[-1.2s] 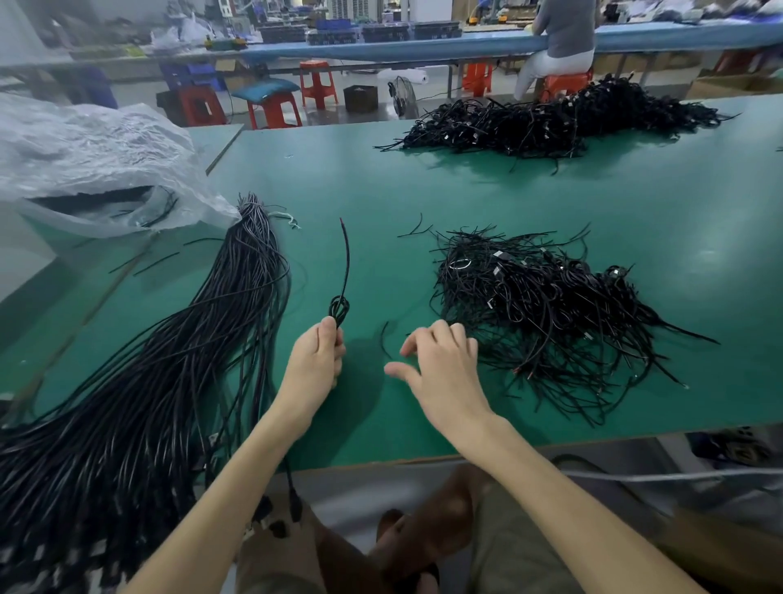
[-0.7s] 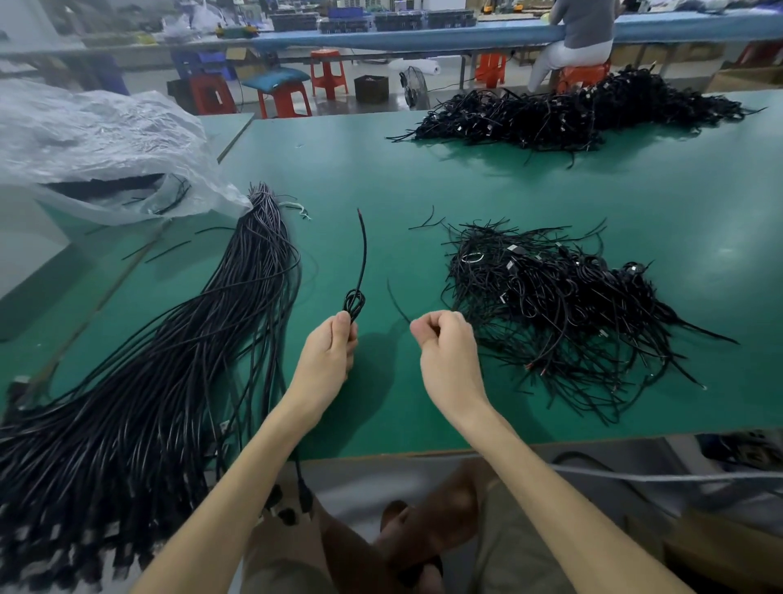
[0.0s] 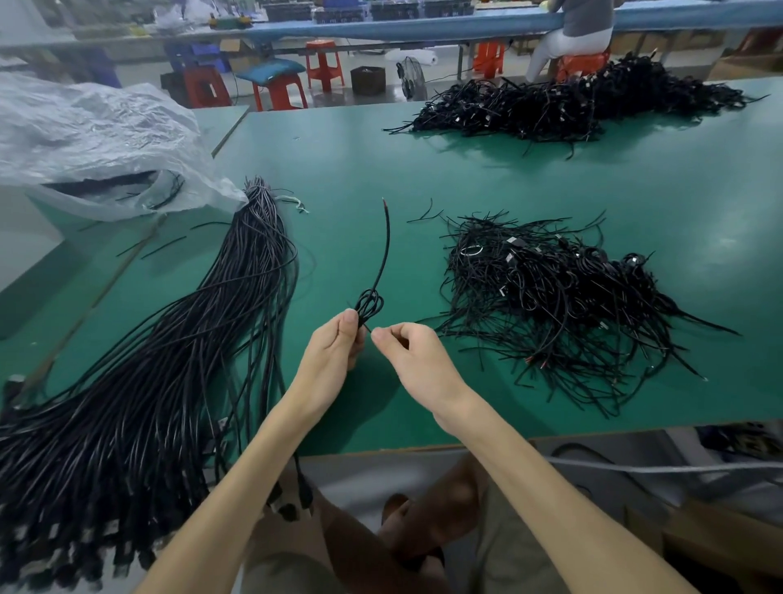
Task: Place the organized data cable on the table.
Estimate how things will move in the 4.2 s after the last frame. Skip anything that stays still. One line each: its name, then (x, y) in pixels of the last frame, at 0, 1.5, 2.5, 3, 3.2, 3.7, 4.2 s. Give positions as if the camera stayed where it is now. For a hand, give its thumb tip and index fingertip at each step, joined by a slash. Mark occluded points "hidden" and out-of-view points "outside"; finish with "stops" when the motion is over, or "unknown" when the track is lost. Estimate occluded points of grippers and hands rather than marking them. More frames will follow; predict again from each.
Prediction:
coiled black USB cable: (363, 314) (365, 326) (384, 301) (371, 320) (373, 321) (368, 355) (385, 348)
thin black twist tie: (368, 328) hidden hidden (388, 313) (382, 323) (388, 316) hidden
left hand: (352, 308)/(359, 339) (359, 316)/(357, 353) (379, 303)/(371, 334) (366, 336)/(381, 314) (382, 338)/(374, 304) (379, 322)/(379, 337) (403, 314)/(408, 354)
right hand: (374, 326)/(371, 343) (370, 333)/(377, 336) (390, 319)/(400, 332) (409, 314)/(405, 323) (409, 328)/(398, 331) (412, 348)/(398, 353) (405, 347)/(413, 322)

